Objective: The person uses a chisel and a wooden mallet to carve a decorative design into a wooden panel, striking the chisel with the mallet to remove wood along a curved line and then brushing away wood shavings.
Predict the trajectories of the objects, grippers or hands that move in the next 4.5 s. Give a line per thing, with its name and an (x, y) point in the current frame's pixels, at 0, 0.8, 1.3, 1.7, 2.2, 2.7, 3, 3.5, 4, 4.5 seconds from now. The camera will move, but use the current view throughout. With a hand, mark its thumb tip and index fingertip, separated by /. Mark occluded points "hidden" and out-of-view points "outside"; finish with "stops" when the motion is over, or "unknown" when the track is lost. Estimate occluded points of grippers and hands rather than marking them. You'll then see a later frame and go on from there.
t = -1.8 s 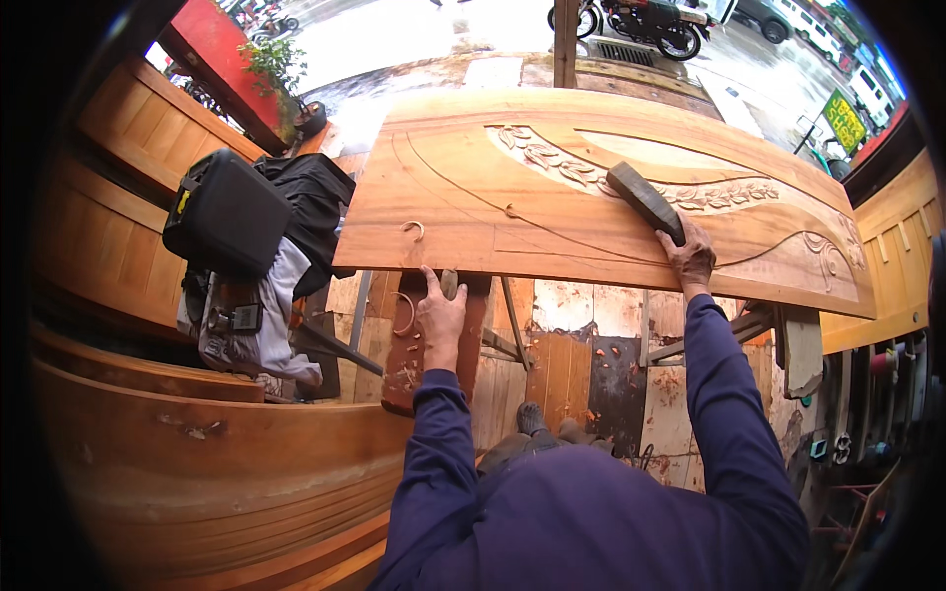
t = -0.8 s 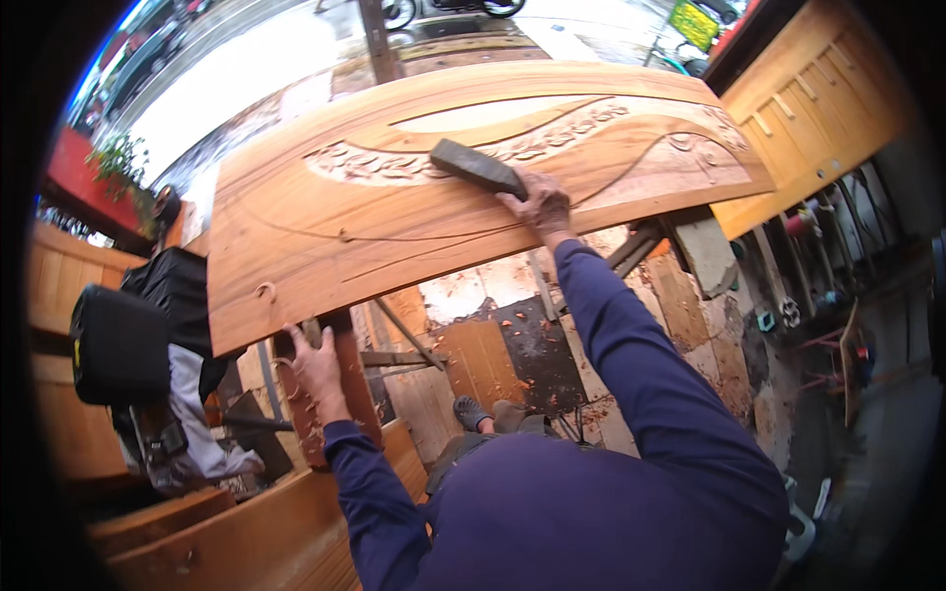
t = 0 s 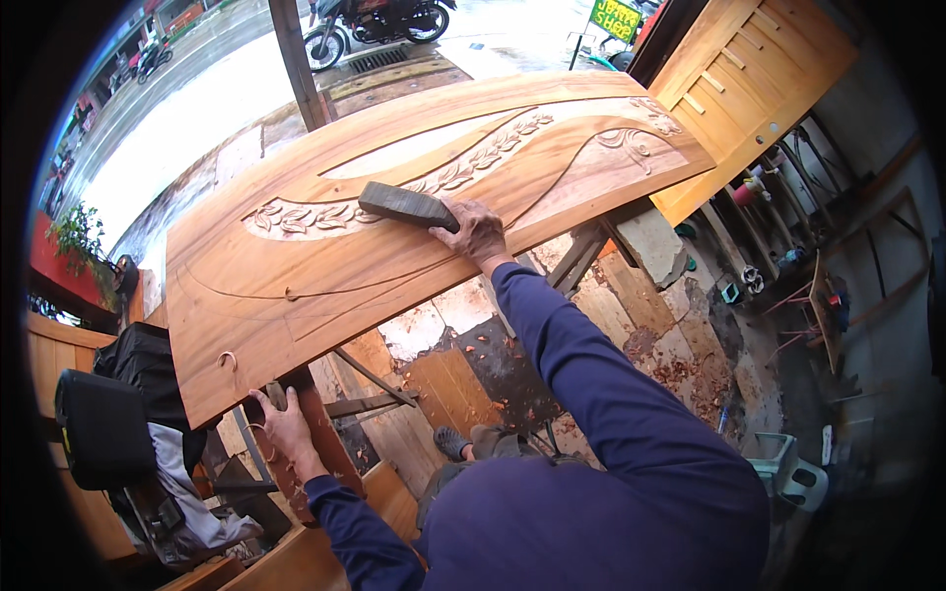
dark wooden block mallet: (408, 207) (408, 207) (406, 207) (408, 208) (410, 206) (408, 209) (408, 214) (417, 211) (429, 211) (428, 210)
wooden-handled chisel: (276, 397) (276, 396) (276, 397) (276, 398) (272, 402) (271, 405) (277, 401) (290, 399) (213, 408) (164, 327)
left hand: (288, 390)/(249, 387) (288, 390)/(250, 387) (287, 390)/(248, 388) (288, 392)/(250, 388) (284, 396)/(246, 392) (286, 399)/(247, 395) (291, 398)/(248, 395) (306, 394)/(257, 392) (202, 390)/(213, 388) (132, 307)/(144, 304)
right hand: (435, 231)/(447, 198) (434, 232)/(445, 199) (434, 232)/(446, 200) (436, 232)/(448, 198) (433, 225)/(446, 204) (431, 237)/(434, 208) (436, 235)/(440, 207) (452, 229)/(450, 204) stops

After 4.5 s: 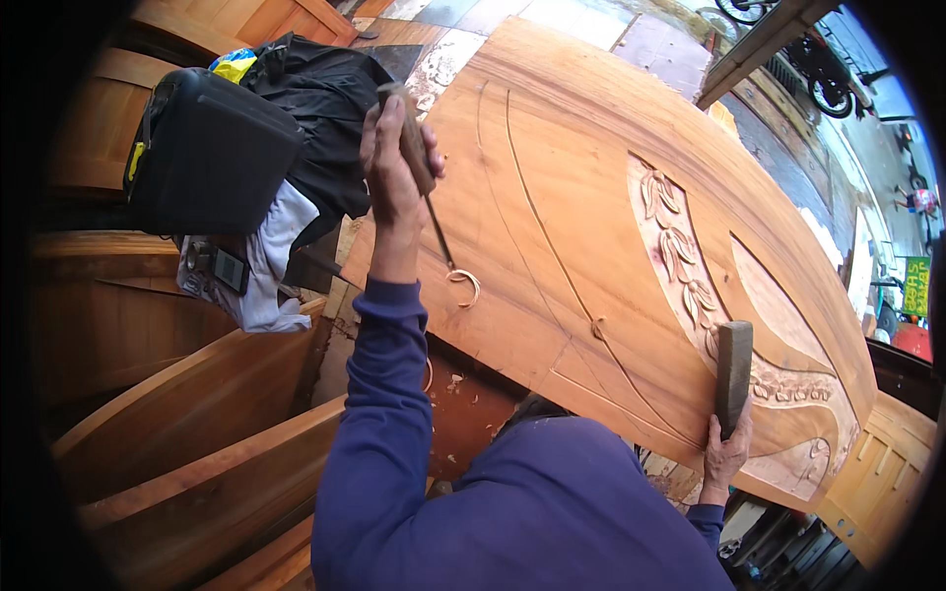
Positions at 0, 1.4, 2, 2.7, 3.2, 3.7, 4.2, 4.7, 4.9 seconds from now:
dark wooden block mallet: (733, 377) (564, 9) hidden hidden outside outside (454, 16) (419, 13) hidden
wooden-handled chisel: (421, 174) (467, 101) (467, 99) (462, 91) (468, 94) (463, 99) (460, 104) (465, 99) (470, 105)
left hand: (389, 101)/(413, 101) (472, 14)/(470, 27) (470, 24)/(467, 34) (467, 22)/(462, 32) (477, 27)/(471, 36) (468, 32)/(463, 43) (461, 42)/(452, 53) (460, 27)/(461, 45) (466, 31)/(464, 46)
right hand: (719, 420)/(753, 398) outside outside outside outside outside (498, 1)/outside outside outside

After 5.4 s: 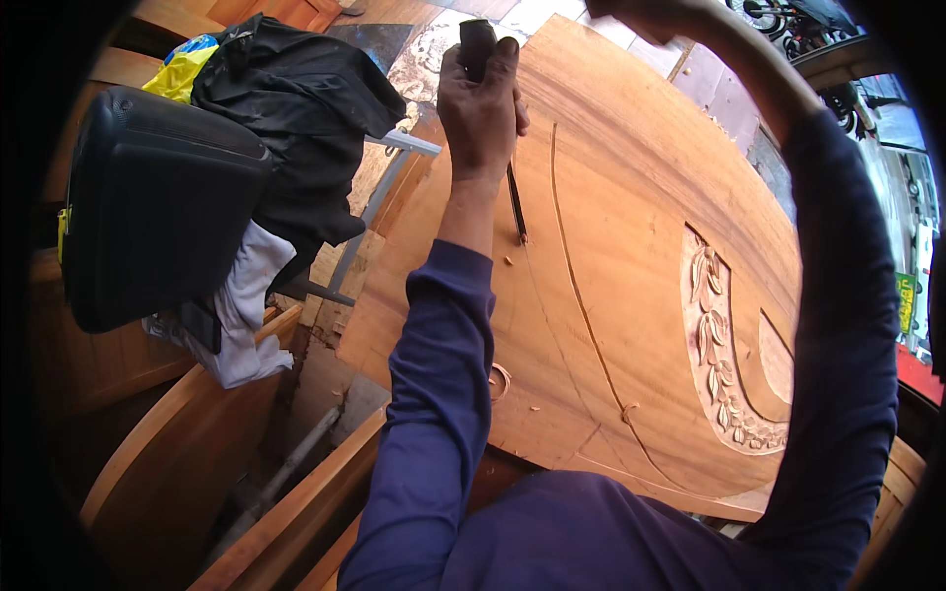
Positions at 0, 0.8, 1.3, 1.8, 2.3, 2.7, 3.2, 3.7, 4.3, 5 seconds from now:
dark wooden block mallet: hidden hidden (515, 29) (520, 33) (525, 37) (515, 40) (502, 45) (491, 49) (669, 94) (750, 409)
wooden-handled chisel: (504, 148) (506, 159) (507, 171) (508, 177) (510, 169) (509, 167) (498, 180) (495, 186) (422, 349) (506, 425)
left hand: (514, 45)/(509, 71) (523, 53)/(513, 76) (524, 68)/(514, 95) (519, 69)/(503, 86) (522, 60)/(509, 81) (515, 61)/(513, 80) (503, 76)/(494, 104) (493, 88)/(485, 113) (344, 279)/(364, 281) (521, 430)/(499, 376)
right hand: (591, 26)/outside (582, 10)/outside (596, 28)/outside (618, 37)/outside (630, 73)/(540, 1) outside (583, 51)/outside (587, 71)/(515, 10) (680, 183)/(699, 101) (732, 443)/(764, 424)

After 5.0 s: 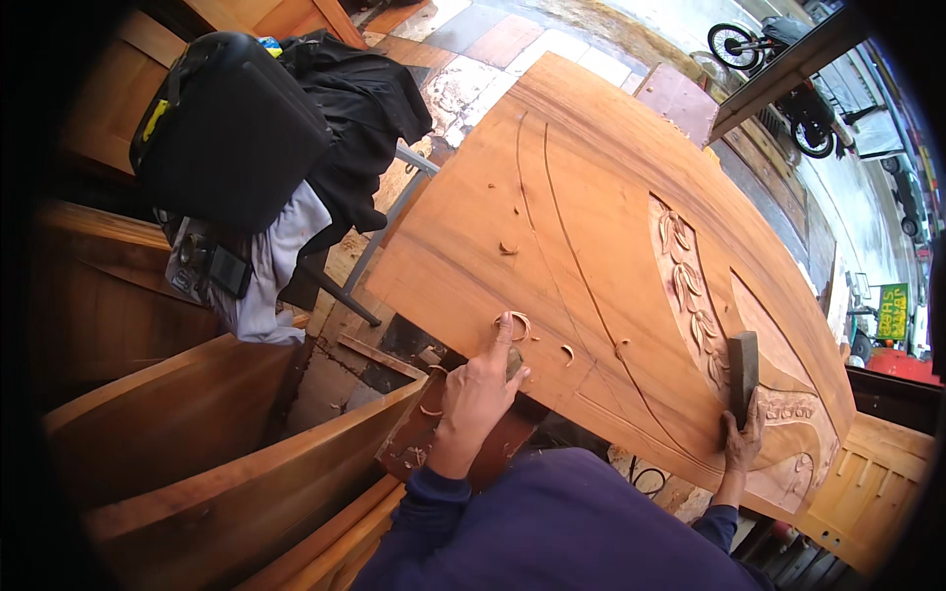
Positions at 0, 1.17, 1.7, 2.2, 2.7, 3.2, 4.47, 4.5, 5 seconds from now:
dark wooden block mallet: (742, 378) (744, 388) (728, 399) (566, 474) (464, 479) (481, 470) stops
wooden-handled chisel: (510, 363) hidden (482, 425) (466, 424) (461, 439) (456, 454) stops
carved wooden door panel: (692, 310) (692, 310) (692, 310) (692, 310) (692, 310) (692, 310) (707, 330) (711, 326) (738, 330)
left hand: (524, 373)/(505, 313) (493, 411)/(475, 380) (486, 409)/(462, 380) (457, 410)/(437, 383) (453, 428)/(448, 397) (443, 414)/(420, 378) (645, 447)/(659, 440) (653, 444)/(666, 440) (717, 443)/(726, 447)
right hand: (729, 415)/(757, 390) (735, 418)/(761, 414) (719, 429)/(746, 424) (599, 477)/(611, 466) (508, 447)/(476, 446) (604, 462)/(601, 444) (757, 497)/(753, 471) (756, 501)/(754, 474) (782, 536)/(795, 500)

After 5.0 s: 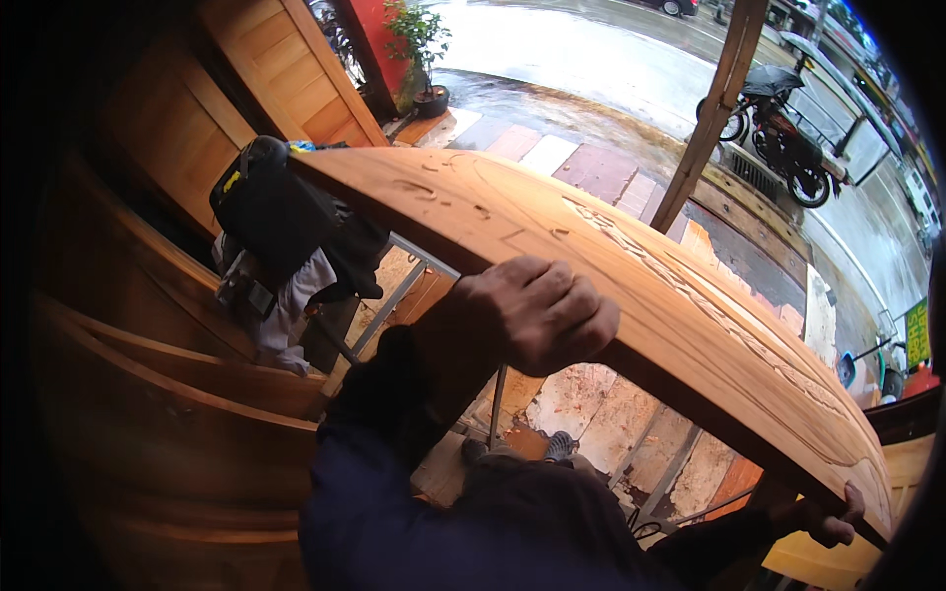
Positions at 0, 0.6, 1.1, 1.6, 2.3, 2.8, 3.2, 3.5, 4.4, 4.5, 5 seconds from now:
dark wooden block mallet: (395, 436) (395, 436) (395, 436) (395, 436) (395, 436) (395, 436) (395, 436) (395, 436) (583, 301) (614, 274) (618, 206)
wooden-handled chisel: (368, 400) (368, 400) (368, 400) (368, 400) (368, 400) (368, 400) (368, 400) (386, 387) (373, 193) (402, 180) (441, 175)
carved wooden door panel: (680, 295) (732, 151) (734, 152) (719, 152) (677, 318) (658, 352) (664, 358) (651, 337) stops
left hand: (591, 312)/(593, 301) (749, 44)/outside (754, 52)/outside (672, 9)/outside (467, 330)/(506, 326) (498, 371)/(520, 381) (471, 404)/(469, 418) (396, 398)/(385, 382) (363, 166)/(381, 166) (392, 151)/(408, 155) (439, 147)/(436, 156)

